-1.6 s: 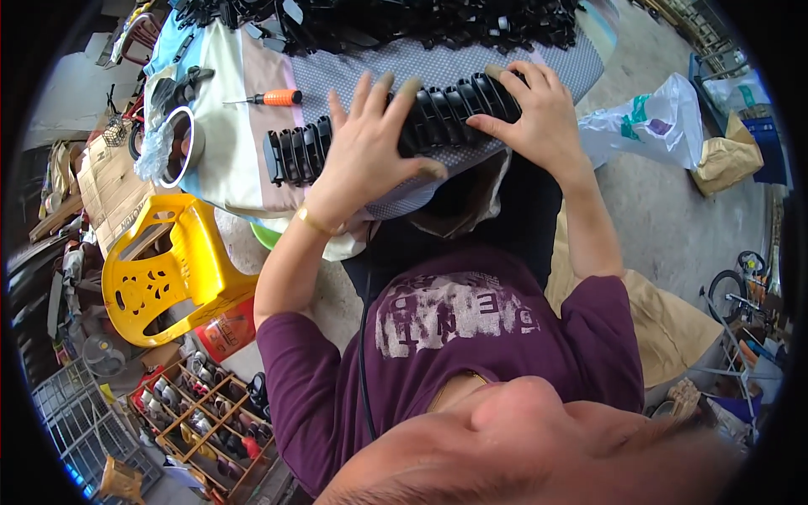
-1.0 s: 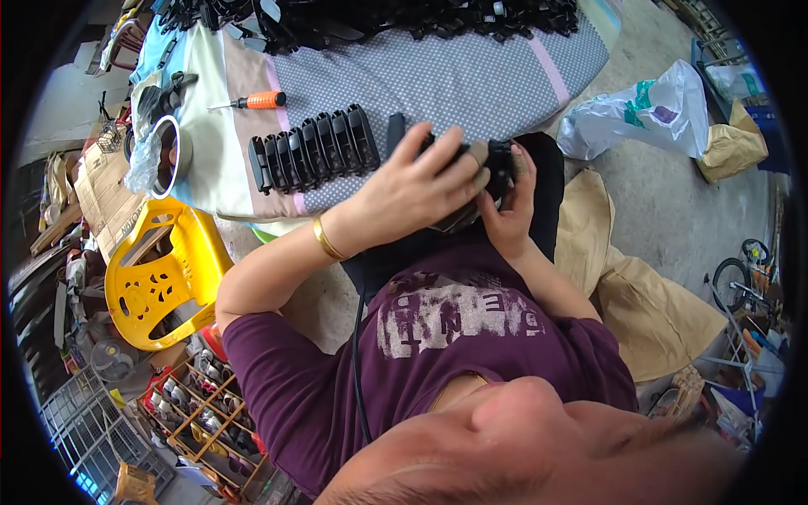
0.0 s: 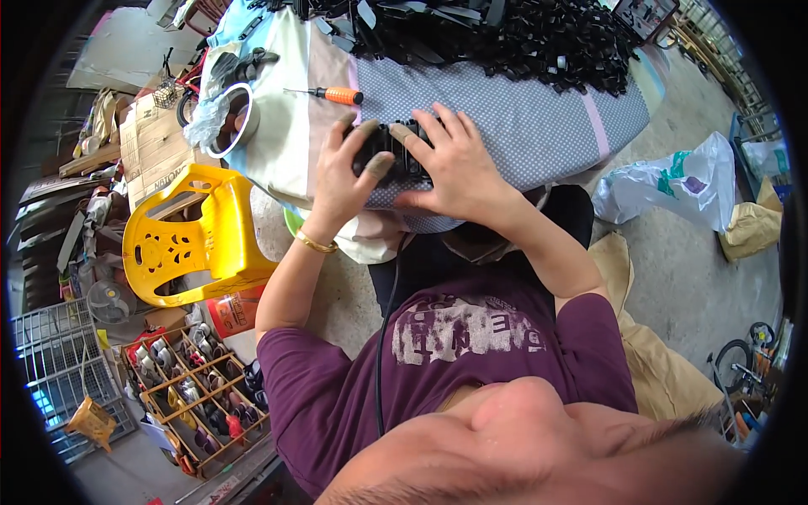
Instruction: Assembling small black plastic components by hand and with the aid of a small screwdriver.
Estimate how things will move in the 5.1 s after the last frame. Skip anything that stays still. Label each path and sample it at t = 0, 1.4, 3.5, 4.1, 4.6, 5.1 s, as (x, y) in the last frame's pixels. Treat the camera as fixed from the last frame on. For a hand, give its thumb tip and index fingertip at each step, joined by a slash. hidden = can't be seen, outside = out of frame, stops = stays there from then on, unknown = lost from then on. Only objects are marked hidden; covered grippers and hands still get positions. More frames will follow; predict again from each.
orange-handled screwdriver: (336, 95) (338, 94) (630, 84) stops
black plastic clip: hidden hidden (476, 80) (474, 66) (496, 97) (498, 101)
left hand: (388, 158)/(370, 123) (324, 102)/(339, 81) (489, 90)/(490, 69) (481, 94)/(477, 67) (491, 97)/(500, 72) (494, 100)/(501, 75)
right hand: (405, 184)/(405, 128) (516, 217)/(502, 193) (519, 101)/(513, 80) (499, 96)/(498, 80) (507, 85)/(512, 72) (511, 88)/(514, 72)

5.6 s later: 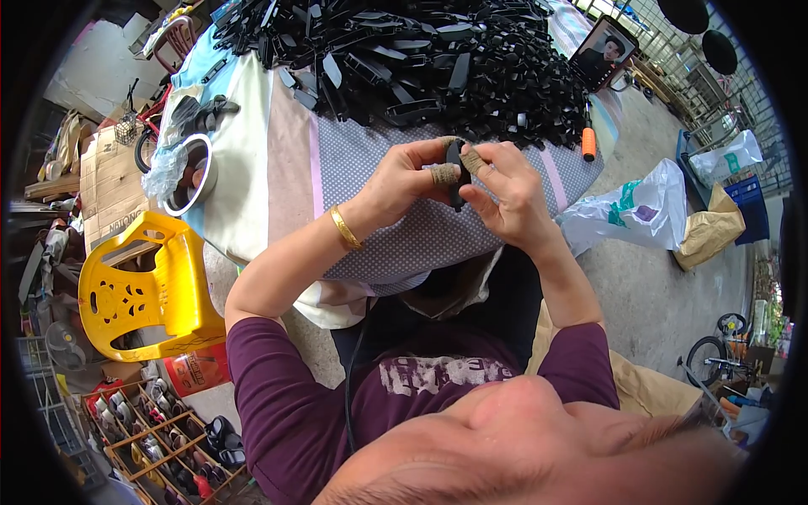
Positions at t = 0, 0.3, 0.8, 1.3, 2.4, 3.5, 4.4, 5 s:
black plastic clip: (454, 173) (491, 181) (485, 197) stops
black plastic clip: hidden hidden (432, 122) (451, 149) (455, 162) (498, 184) (495, 193) (499, 195)
left hand: (455, 168)/(467, 148) (457, 152)/(462, 124) (433, 135)/(425, 117) (455, 155)/(460, 129) (448, 151)/(463, 146) (392, 126)/(413, 101) (415, 136)/(420, 120) (430, 144)/(433, 128)
right hand: (459, 188)/(464, 152) (479, 199)/(488, 171) (539, 146)/(546, 139) (474, 144)/(471, 131) (468, 148)/(469, 134) (498, 191)/(505, 177) (484, 202)/(502, 179) (522, 146)/(518, 137)

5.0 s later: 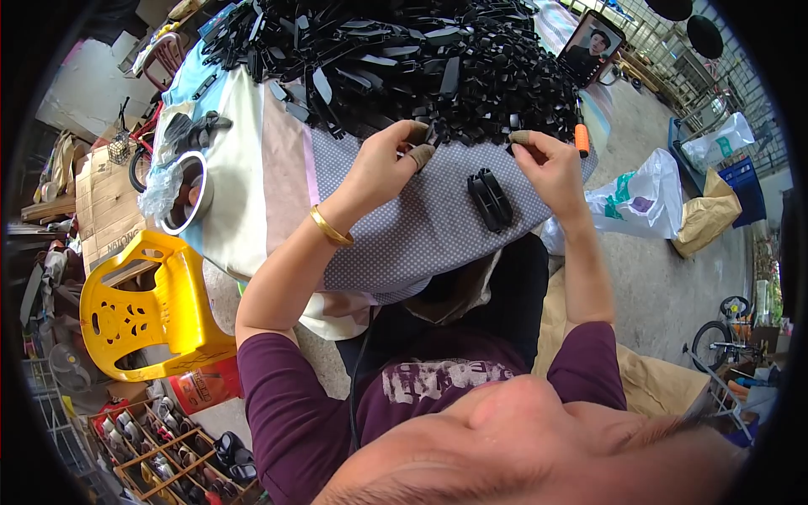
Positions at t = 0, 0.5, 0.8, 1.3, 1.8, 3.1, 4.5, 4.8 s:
black plastic clip: (417, 139) (397, 148) (420, 159) (430, 155) (445, 149) (449, 162) (533, 167) (510, 195)
left hand: (424, 149)/(426, 133) (409, 159)/(405, 134) (425, 174)/(430, 147) (428, 171)/(434, 141) (444, 149)/(454, 131) (451, 164)/(458, 145) (346, 147)/(353, 118) (321, 144)/(328, 138)
right hand: (516, 147)/(511, 137) (678, 361)/(680, 353) (678, 452)/(671, 427) (701, 404)/(699, 412) (579, 184)/(587, 149) (463, 149)/(464, 137) (533, 175)/(535, 143) (516, 187)/(517, 181)

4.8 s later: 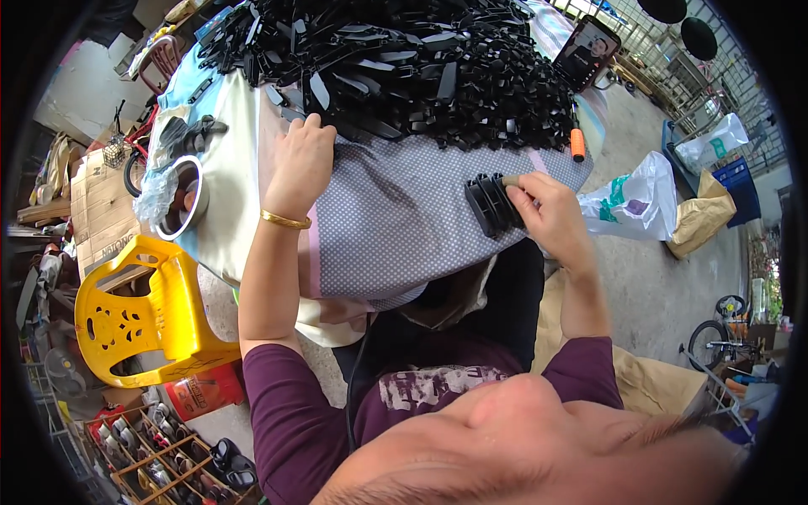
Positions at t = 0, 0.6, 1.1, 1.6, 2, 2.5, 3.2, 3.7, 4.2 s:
black plastic clip: hidden (431, 171) (418, 155) (427, 166) (426, 170) (515, 157) (520, 195) stops
black plastic clip: hidden hidden hidden hidden hidden hidden (407, 145) (418, 158) (419, 164)
left hand: (318, 150)/(325, 143) (426, 156)/(438, 152) (434, 160)/(427, 144) (420, 148)/(439, 142) (423, 154)/(437, 147) (430, 161)/(434, 128) (406, 129)/(410, 122) (410, 134)/(431, 139) (413, 147)/(435, 134)
right hand: (513, 191)/(515, 185) (501, 145)/(502, 137) (459, 155)/(460, 147) (450, 153)/(451, 142) (437, 169)/(435, 147) (512, 172)/(518, 137) (530, 171)/(530, 157) (518, 141)/(518, 131) (452, 159)/(444, 144)

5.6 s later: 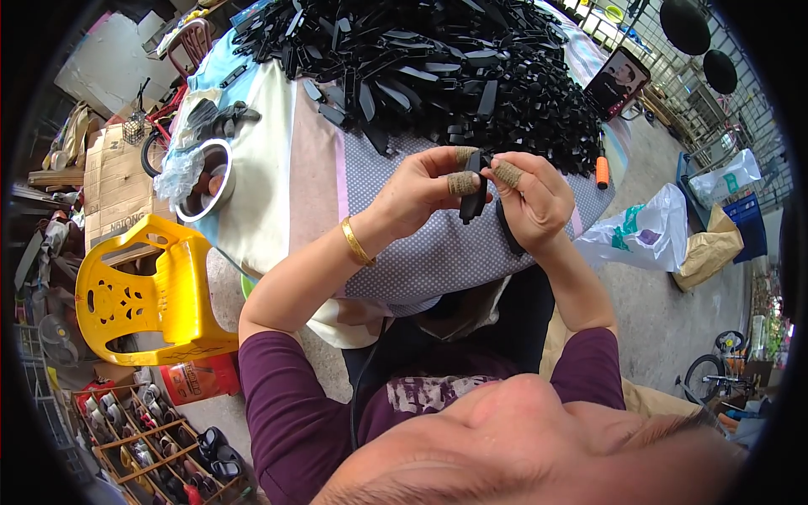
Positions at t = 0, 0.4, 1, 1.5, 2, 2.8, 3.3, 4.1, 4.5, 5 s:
black plastic clip: (473, 187) (473, 185) (519, 197) (557, 214) stops
black plastic clip: hidden hidden hidden hidden (437, 137) (455, 161) (473, 165) (460, 169) (463, 171) (473, 173)
left hand: (473, 179)/(482, 161) (470, 181)/(481, 161) (487, 189)/(492, 166) (435, 108)/(439, 102) (432, 121)/(435, 109) (465, 176)/(457, 150) (472, 166)/(481, 149) (470, 187)/(469, 160) (463, 160)/(482, 147) (474, 164)/(486, 147)
right hand: (492, 170)/(495, 164) (487, 175)/(492, 160) (511, 202)/(516, 164) (558, 208)/(560, 200) (555, 171)/(562, 163) (538, 185)/(531, 174) (504, 181)/(501, 167) (485, 176)/(487, 165) (502, 160)/(504, 149) (496, 163)/(496, 148)

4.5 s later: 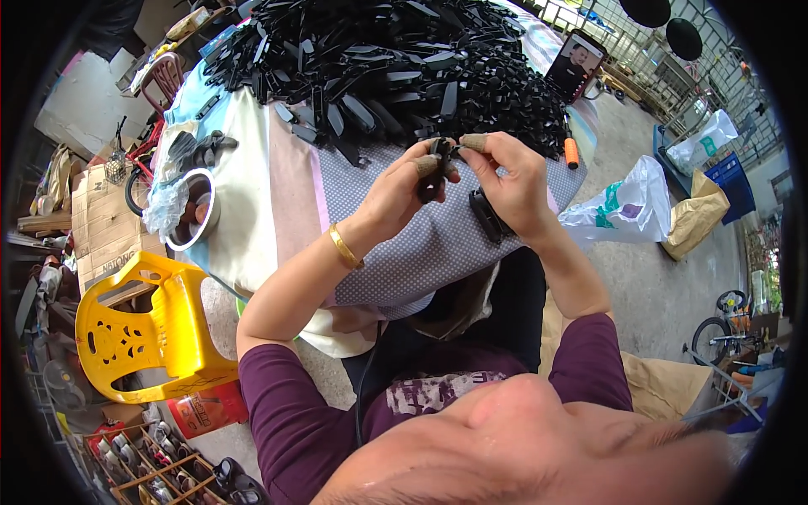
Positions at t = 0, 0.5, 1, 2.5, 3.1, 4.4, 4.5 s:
black plastic clip: (433, 170) (440, 170) (441, 171) (466, 218) stops
black plastic clip: hidden hidden hidden (428, 155) (443, 155) (438, 179) (438, 178)
left hand: (431, 160)/(448, 145) (441, 161)/(452, 144) (442, 165)/(453, 149) (421, 145)/(434, 130) (438, 168)/(454, 153) (432, 168)/(444, 160) (431, 170)/(443, 161)
right hand: (468, 154)/(468, 144) (462, 157)/(459, 144) (450, 190)/(450, 159) (529, 160)/(529, 152) (464, 157)/(462, 140) (524, 133)/(526, 119) (525, 137)/(527, 124)

